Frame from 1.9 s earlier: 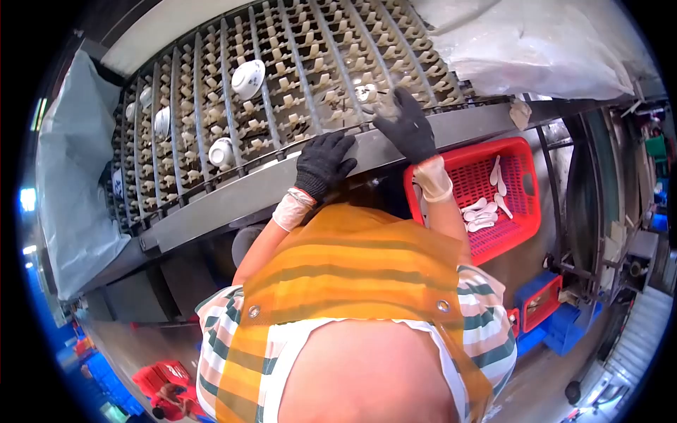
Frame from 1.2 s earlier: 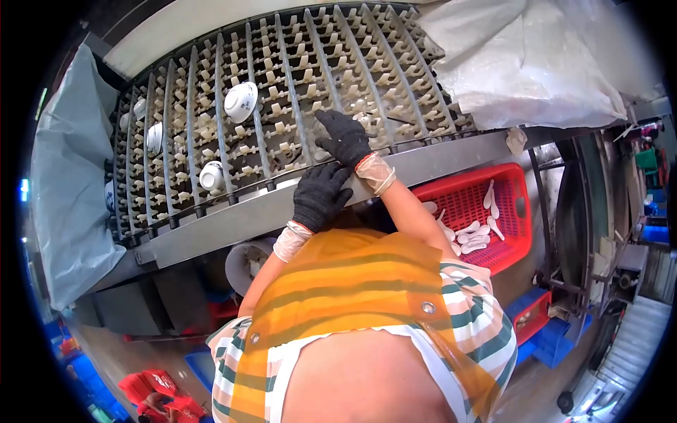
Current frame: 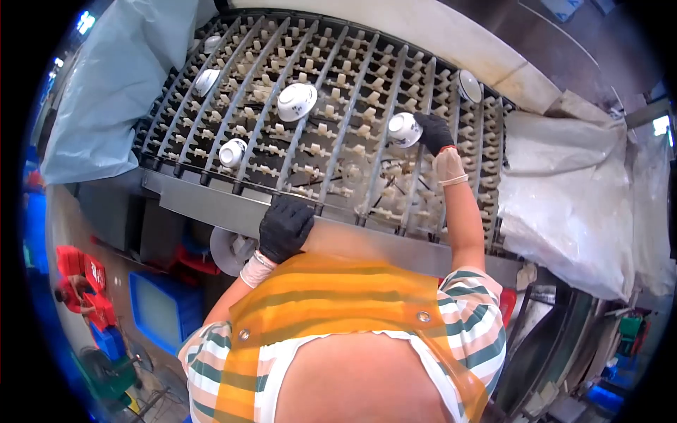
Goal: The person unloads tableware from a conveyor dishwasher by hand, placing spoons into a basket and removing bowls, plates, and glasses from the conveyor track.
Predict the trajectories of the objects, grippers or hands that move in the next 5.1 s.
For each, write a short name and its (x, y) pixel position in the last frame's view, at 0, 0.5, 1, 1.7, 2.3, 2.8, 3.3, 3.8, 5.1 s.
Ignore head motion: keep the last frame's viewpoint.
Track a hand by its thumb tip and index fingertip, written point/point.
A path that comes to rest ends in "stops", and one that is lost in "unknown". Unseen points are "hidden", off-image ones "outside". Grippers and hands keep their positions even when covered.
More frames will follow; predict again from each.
small white bowl with blue pattern: (404, 129) (407, 146) stops
white bowl with blue pattern: (470, 86) (468, 87) (452, 109) stops
left hand: (308, 219)/(307, 213) (318, 220)/(314, 219) (333, 232)/(328, 232) (353, 235)/(346, 235) (362, 241)/(356, 242) (376, 242)/(369, 241) (386, 242)/(381, 243) (392, 245)/(388, 246) (412, 252)/(408, 251)
right hand: (411, 127)/(414, 116) (468, 88)/(471, 87) (430, 160)/(440, 146) (356, 236)/(354, 225) (369, 243)/(367, 234) (380, 244)/(381, 230) (396, 245)/(395, 235) (402, 248)/(403, 236) (423, 257)/(421, 248)

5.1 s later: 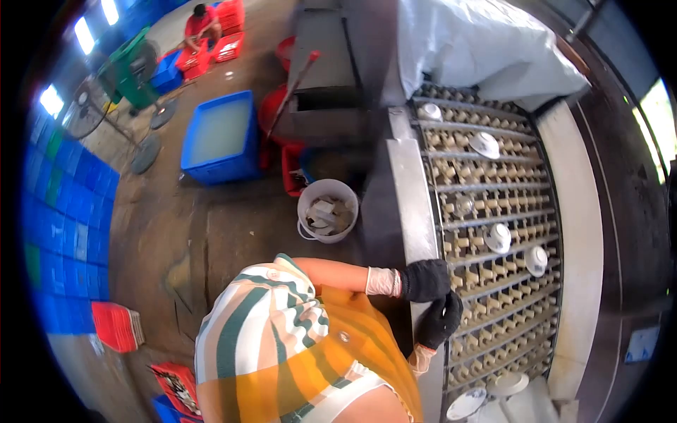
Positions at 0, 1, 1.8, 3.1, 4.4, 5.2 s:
white plate with blue pattern: (509, 384) (522, 375) (512, 338) stops
white plate with blue pattern: hidden hidden (495, 395) (499, 399) (483, 388) (483, 388)
small white bowl with blue pattern: hidden hidden hidden (551, 372) (550, 357) (535, 348)
left hand: (441, 289)/(438, 286) (456, 307)/(460, 303) (457, 326)/(462, 323) (457, 312)/(462, 305) (454, 332)/(460, 327) (458, 352)/(463, 346)
right hand: (444, 299)/(450, 293) (520, 374)/(532, 377) (492, 390)/(498, 391) (481, 393)/(499, 391) (552, 361)/(552, 362) (548, 379)/(555, 377)

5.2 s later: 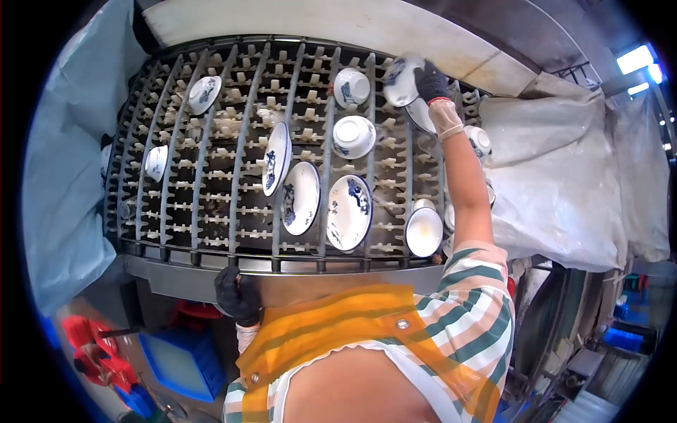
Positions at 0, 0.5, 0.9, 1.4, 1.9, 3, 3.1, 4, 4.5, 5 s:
white plate with blue pattern: (423, 114) (422, 98) (411, 92) stops
white plate with blue pattern: hidden hidden (454, 177) (431, 182) (394, 190) stops
white bowl with blue pattern: hidden hidden hidden hidden hidden (471, 185) (449, 180) (437, 188) stops
white bowl with blue pattern: hidden hidden hidden hidden hidden (488, 149) (488, 149) (481, 112) (459, 130) (459, 130)
small white dish with blue pattern: hidden hidden hidden hidden hidden hidden hidden hidden (501, 154) (492, 110)
left hand: (243, 277)/(235, 269) (260, 277)/(248, 271) (269, 278)/(258, 272) (282, 279)/(273, 273) (300, 281)/(291, 276) (331, 280)/(323, 275) (337, 280)/(328, 275) (360, 279)/(351, 273) (371, 279)/(364, 273) (387, 279)/(379, 273)
right hand: (419, 71)/(423, 58) (437, 79)/(449, 76) (430, 155)/(431, 133) (446, 161)/(457, 138) (421, 203)/(408, 198) (483, 175)/(483, 160) (463, 176)/(463, 161) (483, 114)/(480, 101) (497, 144)/(498, 131) (497, 131)/(497, 125)

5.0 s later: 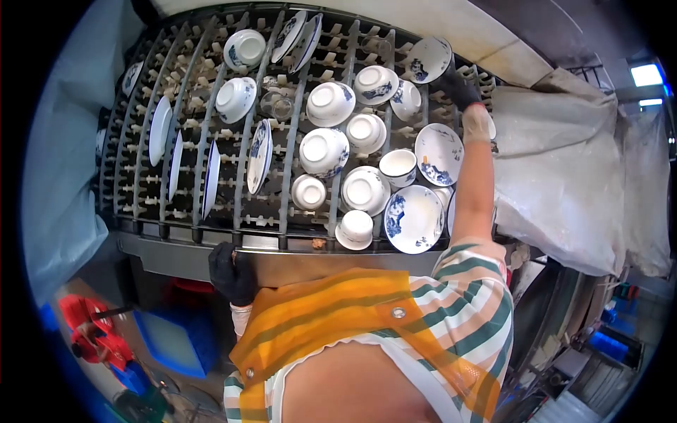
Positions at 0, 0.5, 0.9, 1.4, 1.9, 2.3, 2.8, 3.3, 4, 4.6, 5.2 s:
white plate with blue pattern: (439, 154) (455, 104) (448, 70) stops
white cup with dark rim: (398, 166) (398, 166) (396, 163) (401, 150) stops
large white plate with blue pattern: (414, 219) (414, 219) (414, 219) (415, 226) (409, 192) stops
white cup with dark rim: (354, 229) (354, 229) (354, 229) (354, 229) (354, 229) (360, 231) (259, 236) (251, 260) (316, 273) (443, 170) (434, 160)
white plate with blue pattern: (457, 216) (457, 216) (457, 216) (457, 216) (457, 216) (454, 222) (452, 137) (442, 117) stops
left hand: (237, 253)/(229, 246) (254, 254)/(245, 246) (265, 255)/(257, 248) (279, 256)/(272, 251) (338, 256)/(333, 241) (353, 252)/(366, 226) (271, 258)/(247, 247) (249, 292)/(236, 272) (328, 308)/(289, 286) (353, 246)/(347, 234) (344, 259)/(339, 252)
right hand: (435, 85)/(438, 80) (474, 96)/(480, 91) (399, 180)/(400, 160) (419, 199)/(420, 183) (438, 203)/(445, 187) (456, 212)/(456, 196) (444, 189)/(445, 178) (314, 241)/(312, 240) (353, 309)/(307, 273) (448, 185)/(456, 161) (495, 123)/(492, 119)

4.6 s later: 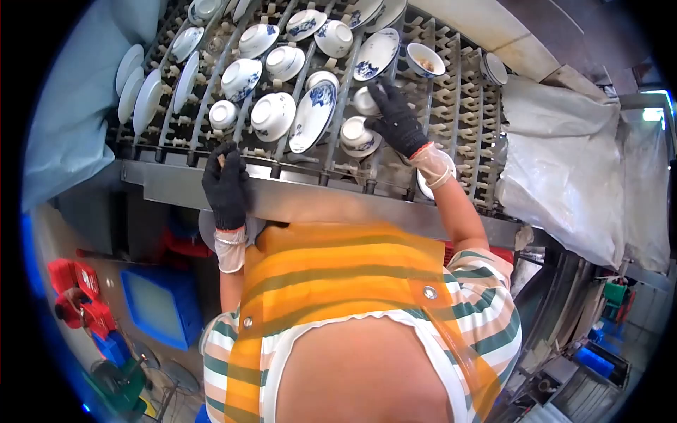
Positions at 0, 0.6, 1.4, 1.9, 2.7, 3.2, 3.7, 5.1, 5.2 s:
clear drinking glass: hidden hidden hidden (449, 134) (443, 148) (439, 156) stops
white plate with blue pattern: hidden hidden hidden (497, 119) (489, 112) (479, 128) stops
white bowl with blue pattern: (493, 69) (493, 69) (493, 69) (493, 69) (493, 69) (503, 68) (463, 71) (458, 93) (458, 93)
small white bowl: hidden hidden hidden hidden hidden hidden (545, 130) (502, 96) (500, 97)
left hand: (235, 154)/(234, 144) (246, 184)/(241, 176) (284, 181)/(279, 173) (303, 187)/(298, 178) (329, 189)/(324, 180) (339, 191)/(338, 182) (348, 194)/(345, 187) (394, 209)/(393, 203) (397, 211)/(395, 205)
right hand: (372, 115)/(373, 84) (439, 60)/(438, 59) (461, 158)/(475, 136) (450, 149)/(457, 134) (498, 125)/(509, 124) (499, 79)/(502, 72) (485, 72)/(482, 66) (498, 106)/(498, 98) (501, 135)/(500, 126)

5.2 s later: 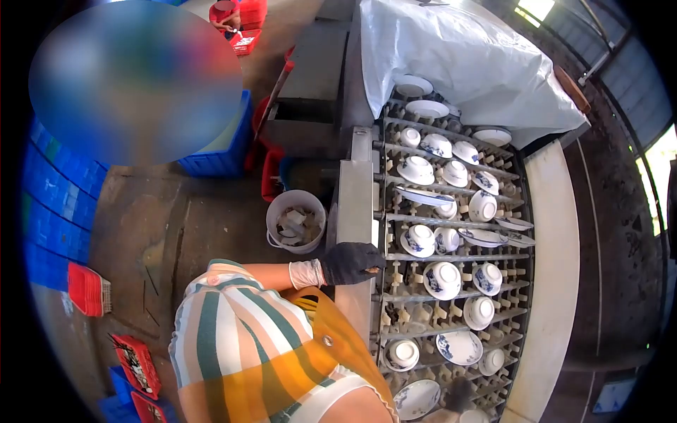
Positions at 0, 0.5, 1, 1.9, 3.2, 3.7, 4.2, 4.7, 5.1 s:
white plate with blue pattern: (417, 399) (408, 404) (463, 373) stops
white plate with blue pattern: (437, 418) (437, 418) (437, 418) (446, 407) (449, 401) stops
left hand: (377, 270)/(382, 265) (373, 284)/(386, 276) (373, 297)/(383, 291) (376, 309)/(384, 305) (374, 340)/(381, 336) (378, 357)/(385, 354) (376, 369)/(382, 366) (371, 382)/(377, 378) (369, 391)/(375, 390)
right hand: (457, 383)/(463, 379) (421, 399)/(435, 395) (451, 381)/(467, 380) (452, 422)/outside outside outside outside outside outside

